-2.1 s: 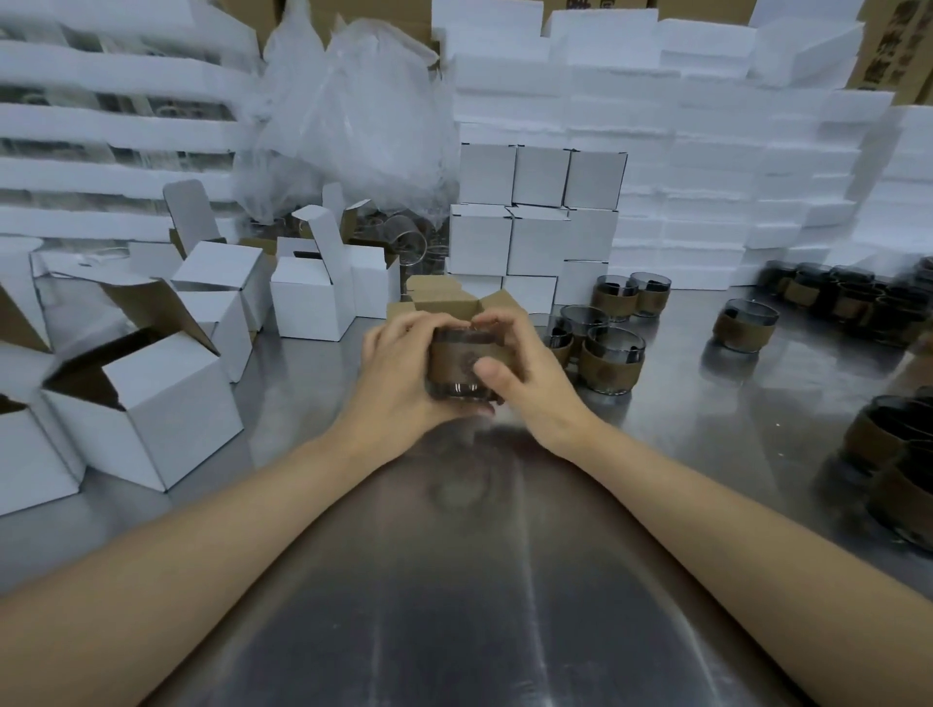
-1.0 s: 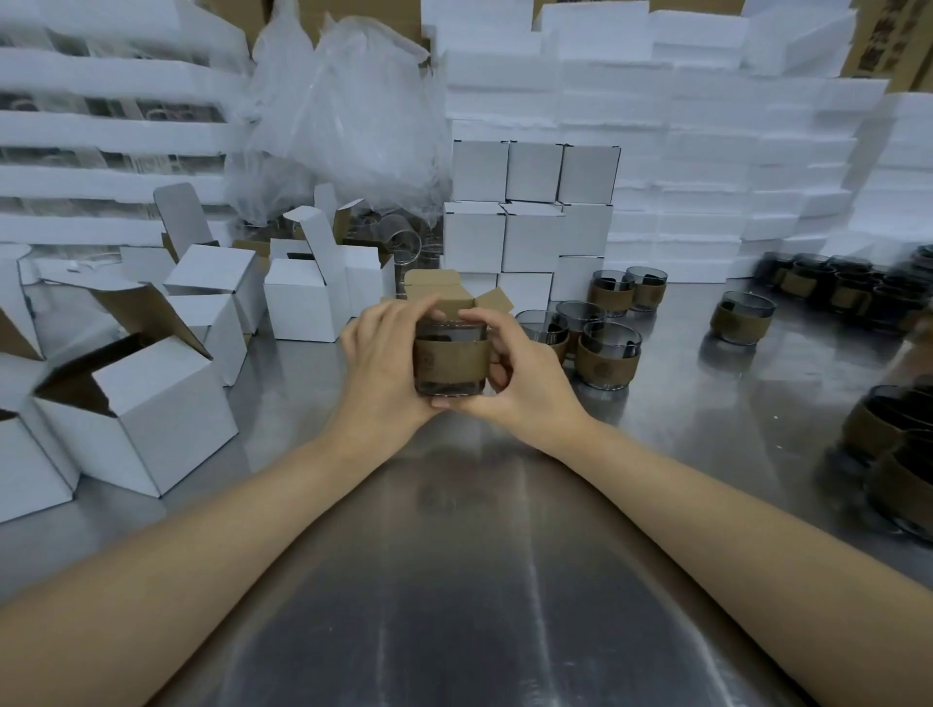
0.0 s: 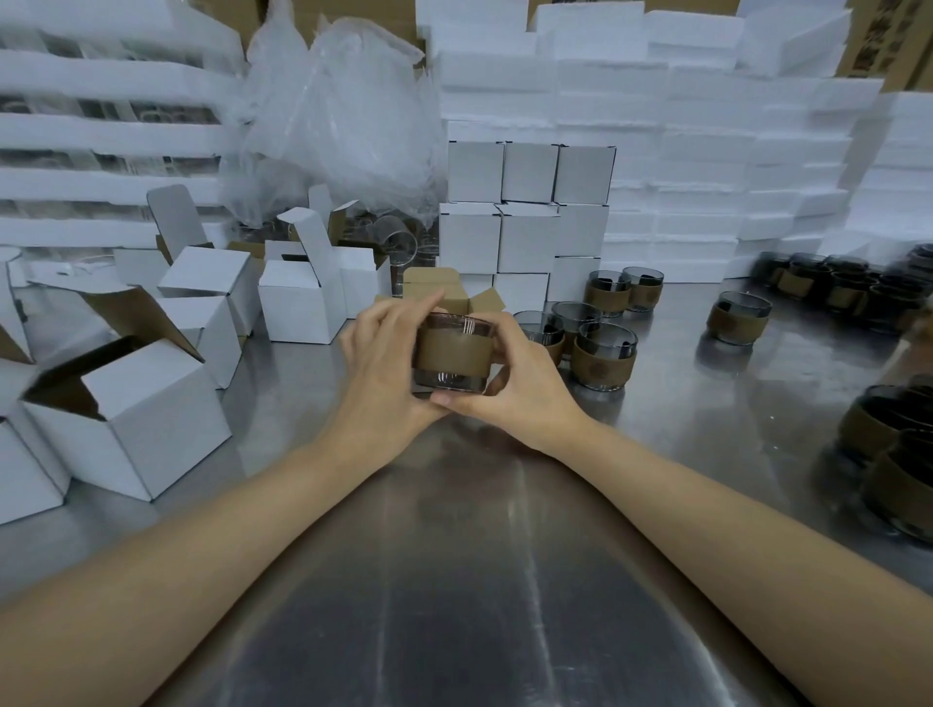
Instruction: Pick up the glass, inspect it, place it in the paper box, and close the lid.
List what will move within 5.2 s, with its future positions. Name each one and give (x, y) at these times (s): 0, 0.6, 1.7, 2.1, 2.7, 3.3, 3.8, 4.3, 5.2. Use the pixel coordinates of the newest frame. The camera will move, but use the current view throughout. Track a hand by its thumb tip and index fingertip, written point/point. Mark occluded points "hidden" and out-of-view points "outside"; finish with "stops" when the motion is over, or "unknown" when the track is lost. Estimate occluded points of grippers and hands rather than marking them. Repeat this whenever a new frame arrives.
smoked glass cup with brown sleeve: (453, 353) (450, 358) (451, 350) (447, 341) (457, 331) (450, 337) (458, 323) (470, 298) (477, 298)
small white paper box: (442, 299) (442, 299) (442, 299) (442, 299) (442, 299) (442, 299) (430, 351) (461, 359) (453, 352)
left hand: (466, 387)/(441, 290) (471, 386)/(431, 316) (465, 382)/(428, 320) (474, 377)/(424, 297) (465, 362)/(438, 293) (446, 366)/(448, 324) (455, 368)/(446, 331) (458, 375)/(452, 369) (435, 366)/(447, 353)
right hand: (429, 392)/(459, 321) (432, 396)/(460, 295) (438, 386)/(460, 299) (446, 374)/(462, 302) (462, 365)/(481, 287) (457, 367)/(471, 285) (455, 355)/(480, 282) (463, 339)/(505, 272) (471, 340)/(502, 282)

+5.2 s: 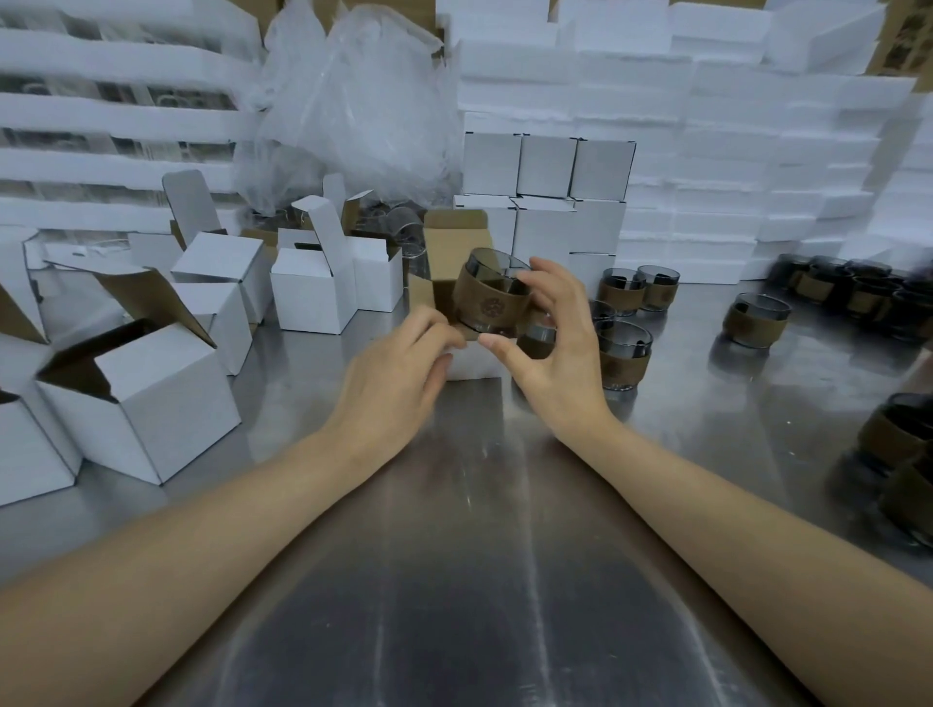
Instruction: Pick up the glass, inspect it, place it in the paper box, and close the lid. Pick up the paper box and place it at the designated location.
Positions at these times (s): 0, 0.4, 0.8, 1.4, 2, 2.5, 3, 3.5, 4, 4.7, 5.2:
smoked glass cup with brown sleeve: (491, 292) (486, 296) (460, 327) hidden hidden hidden hidden hidden hidden hidden hidden
small white paper box: (469, 344) (470, 354) (462, 361) (471, 368) (476, 373) (475, 373) (472, 368) (443, 347) (478, 309) (474, 296) (474, 296)
left hand: (447, 359)/(459, 347) (445, 356)/(460, 356) (428, 342)/(441, 339) (442, 324)/(459, 309) (443, 334)/(434, 281) (457, 327)/(460, 312) (453, 332)/(477, 325) (412, 315)/(409, 311) (412, 342)/(425, 330) unknown
right hand: (484, 334)/(517, 276) (482, 339)/(511, 279) (492, 360)/(476, 335) (496, 323)/(468, 323) (507, 327)/(533, 260) (502, 324)/(479, 314) (494, 336)/(468, 317) (484, 386)/(445, 356) (478, 368)/(476, 363) unknown

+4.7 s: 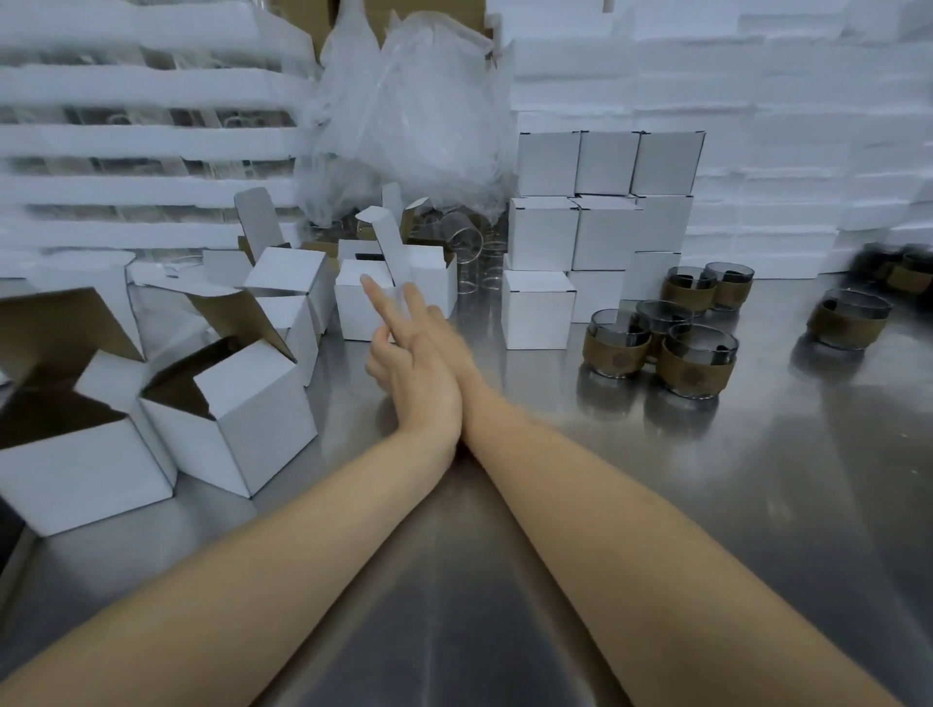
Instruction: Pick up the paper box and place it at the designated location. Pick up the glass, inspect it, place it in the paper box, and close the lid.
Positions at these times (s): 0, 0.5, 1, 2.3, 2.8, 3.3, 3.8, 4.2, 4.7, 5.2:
small white paper box: (367, 302) (367, 302) (409, 324) (521, 380) (527, 378) (532, 373) (510, 365) (481, 354) (486, 355) (469, 353)
smoked glass cup with brown sleeve: (615, 344) (615, 344) (615, 344) (615, 344) (615, 344) (608, 344) (602, 344) (581, 351) (573, 350) (543, 330)

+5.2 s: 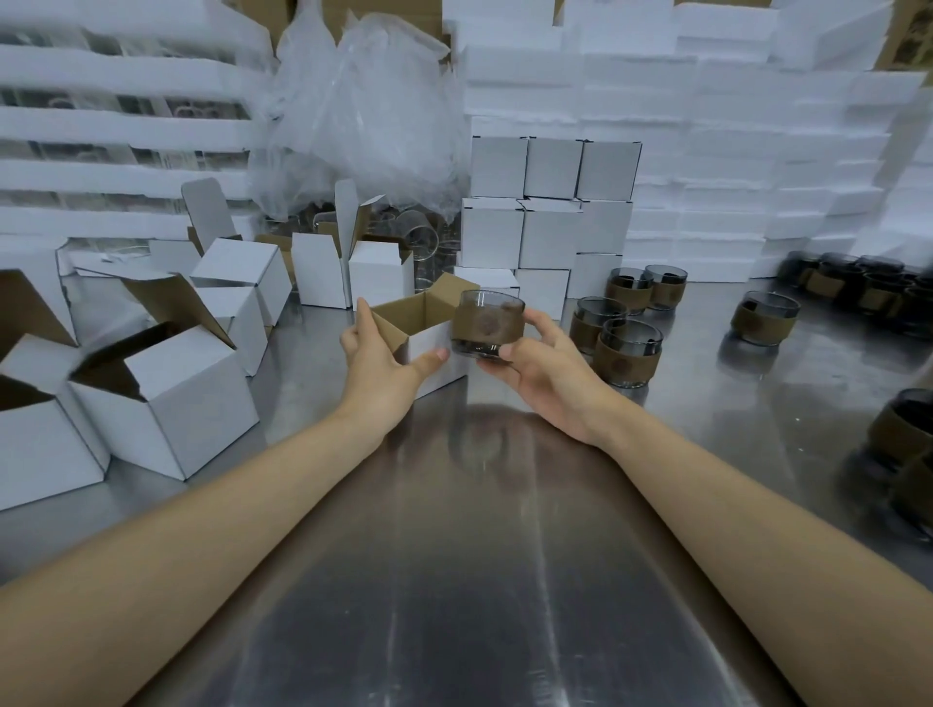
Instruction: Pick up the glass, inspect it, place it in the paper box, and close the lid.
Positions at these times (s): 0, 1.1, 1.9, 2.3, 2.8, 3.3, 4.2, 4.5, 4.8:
smoked glass cup with brown sleeve: (487, 324) (475, 318) (501, 303) (500, 299) (504, 320) (498, 327) (491, 327) (495, 309) (499, 309)
right hand: (496, 352)/(495, 312) (499, 330)/(479, 330) (525, 306)/(484, 318) (507, 313)/(506, 306) (480, 337)/(499, 304) (463, 362)/(505, 289) (464, 366)/(500, 293) (512, 310)/(483, 313) (521, 298)/(486, 316)

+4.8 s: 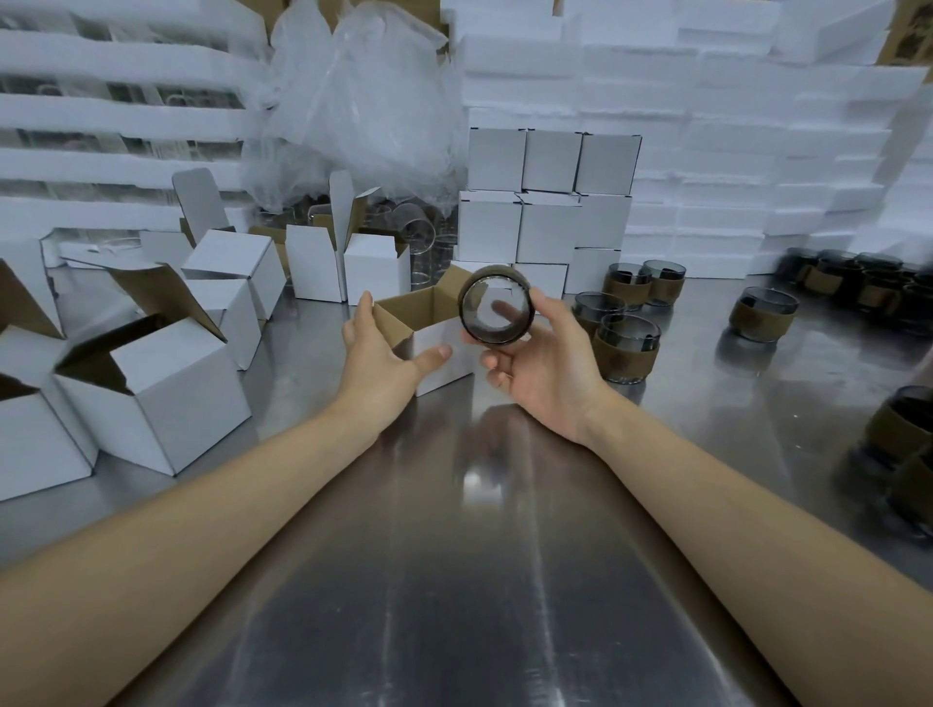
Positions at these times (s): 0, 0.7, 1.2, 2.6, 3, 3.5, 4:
small white paper box: (429, 341) (471, 359) (496, 379) (486, 374) (481, 374) (476, 367) (476, 363)
smoked glass cup with brown sleeve: (496, 303) (513, 288) (495, 326) hidden hidden hidden hidden
left hand: (448, 339)/(365, 284) (483, 366)/(432, 290) (505, 390)/(462, 303) (467, 332)/(450, 293) (463, 335)/(460, 299) (453, 319)/(459, 294) (453, 326)/(466, 300)
right hand: (518, 291)/(483, 310) (524, 281)/(538, 263) (515, 336)/(507, 331) (510, 326)/(496, 295) (497, 318)/(485, 307) (493, 320)/(477, 307) (483, 347)/(466, 322)

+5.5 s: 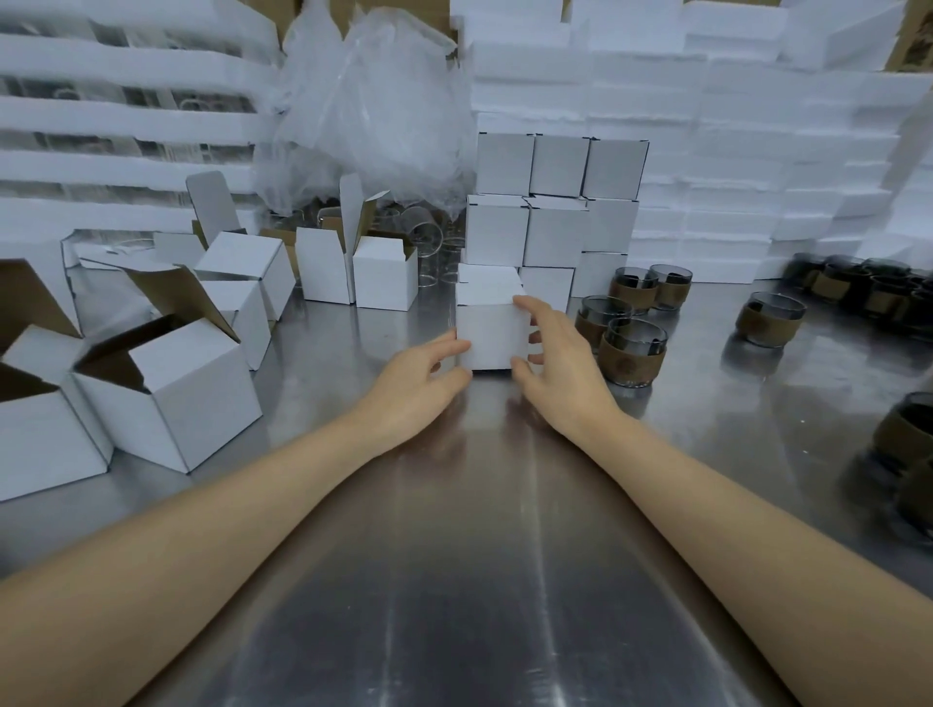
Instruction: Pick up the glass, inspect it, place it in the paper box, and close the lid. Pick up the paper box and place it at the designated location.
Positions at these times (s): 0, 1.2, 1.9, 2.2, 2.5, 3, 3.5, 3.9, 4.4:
small white paper box: (491, 329) (514, 240) (483, 241) stops
small white paper box: (386, 273) (386, 273) (386, 273) (386, 273) (380, 269) (363, 275) (396, 281) (444, 314) (480, 359)
left hand: (464, 365)/(474, 331) (474, 351)/(458, 279) (420, 322)/(425, 311) (373, 322)/(380, 323) (373, 319)/(355, 308) (379, 326)/(355, 306) (369, 303)/(305, 300) (446, 320)/(410, 262) (448, 319)/(436, 282)
right hand: (516, 354)/(518, 293) (509, 286)/(550, 224) (442, 324)/(418, 289) (374, 300)/(373, 260) (387, 283)/(392, 223) (379, 287)/(402, 221) (374, 310)/(366, 274) (437, 351)/(430, 303) (505, 312)/(501, 294)

